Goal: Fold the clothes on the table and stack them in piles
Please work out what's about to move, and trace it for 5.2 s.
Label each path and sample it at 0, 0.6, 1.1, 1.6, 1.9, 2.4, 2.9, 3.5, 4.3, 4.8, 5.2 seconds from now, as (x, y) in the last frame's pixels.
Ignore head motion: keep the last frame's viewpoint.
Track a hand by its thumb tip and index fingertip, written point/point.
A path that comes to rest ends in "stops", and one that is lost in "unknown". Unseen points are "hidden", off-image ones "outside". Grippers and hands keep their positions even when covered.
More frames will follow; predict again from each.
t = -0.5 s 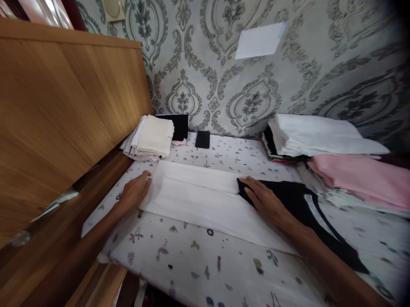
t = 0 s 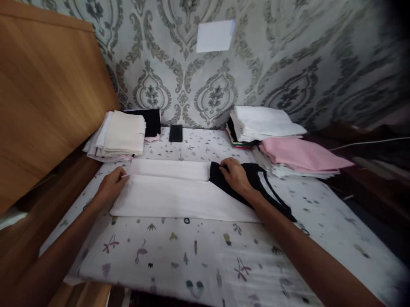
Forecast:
black and white T-shirt: (199, 192) (200, 188) (191, 190) (203, 191) (200, 189) (200, 189) (198, 190) (205, 188) (222, 190) (218, 187) (217, 185)
left hand: (128, 176)/(124, 179) (127, 187)/(124, 181) unknown
right hand: (221, 167)/(218, 167) (214, 175)/(211, 168) (278, 181)/(267, 177) (266, 183)/(262, 181) (220, 190)/(215, 188) (162, 210)/(157, 205) (119, 217)/(119, 213) (140, 198)/(140, 196) (217, 198)/(221, 206) (217, 191)/(219, 192) (210, 184)/(217, 182)

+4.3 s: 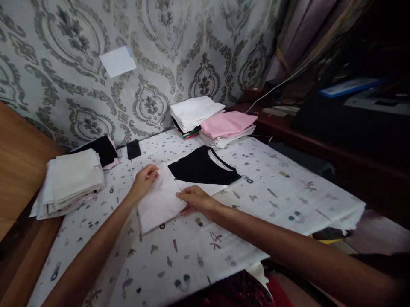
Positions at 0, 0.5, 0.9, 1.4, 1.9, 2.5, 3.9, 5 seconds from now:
left hand: (157, 171)/(158, 170) (159, 209)/(152, 188) (161, 211)/(157, 189) (168, 176)/(164, 180) (165, 180)/(162, 175) (163, 178)/(161, 175) (160, 188)/(163, 175) (153, 192)/(151, 177)
right hand: (172, 194)/(179, 198) (174, 187)/(174, 187) (169, 183)/(173, 179) (172, 188)/(171, 179) (173, 181)/(175, 181) (165, 181)/(170, 180) (180, 191)/(175, 188) (154, 179)/(156, 170)

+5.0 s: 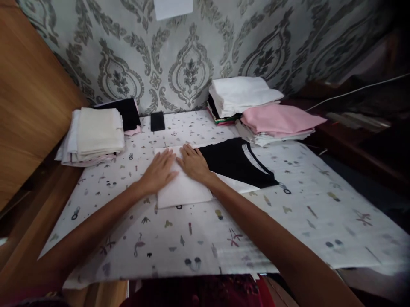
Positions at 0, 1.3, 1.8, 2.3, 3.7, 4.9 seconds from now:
black and white T-shirt: (202, 171) (229, 167) (236, 163) (237, 163) (231, 169) (236, 166)
left hand: (176, 171)/(175, 155) (229, 143)/(222, 135) (269, 156)/(253, 143) (274, 158)/(260, 145) (212, 141)/(210, 139) (225, 196)/(218, 196)
right hand: (177, 158)/(180, 148) (238, 134)/(208, 136) (282, 130)/(241, 133) (279, 132)/(251, 130) (235, 148)/(231, 140) (224, 150)/(220, 142)

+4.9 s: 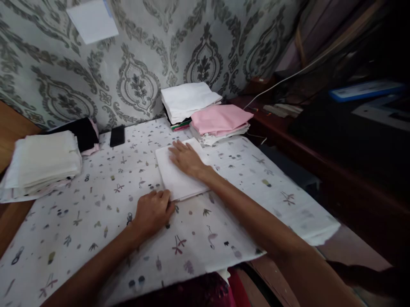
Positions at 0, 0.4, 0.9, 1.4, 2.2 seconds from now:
black and white T-shirt: (183, 171) (184, 171) (186, 173) (166, 179) (181, 114)
left hand: (170, 202)/(167, 203) (164, 207)/(168, 210) (168, 187)/(162, 187) (138, 177)/(140, 177) (156, 112)/(152, 105)
right hand: (171, 157)/(170, 149) (164, 160)/(162, 152) (173, 151)/(168, 146) (179, 155)/(179, 154) (201, 92)/(200, 96)

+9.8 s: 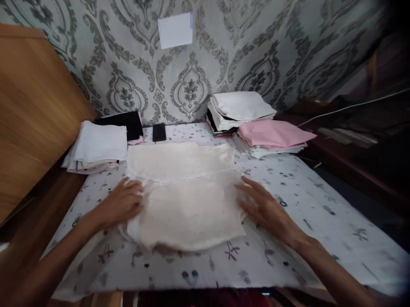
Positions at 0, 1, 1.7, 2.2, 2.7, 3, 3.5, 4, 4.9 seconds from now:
cream lace-trimmed blouse: (186, 192) (176, 206) (182, 206) (173, 205) (178, 199) (183, 203) (181, 202) (187, 200) (170, 210)
left hand: (142, 205)/(136, 210) (101, 251)/(115, 255) (151, 233)/(158, 210) (183, 229)/(194, 208) (227, 206)/(228, 186) (188, 169)/(185, 158) (145, 156)/(143, 149) (140, 148)/(142, 146) (126, 182)/(132, 183)
right hand: (241, 201)/(234, 188) (232, 237)/(218, 237) (221, 255)/(213, 251) (266, 192)/(264, 181) (244, 182)/(237, 170) (210, 165)/(210, 156) (203, 162)/(202, 154) (196, 146)/(189, 140) (206, 164)/(201, 164)

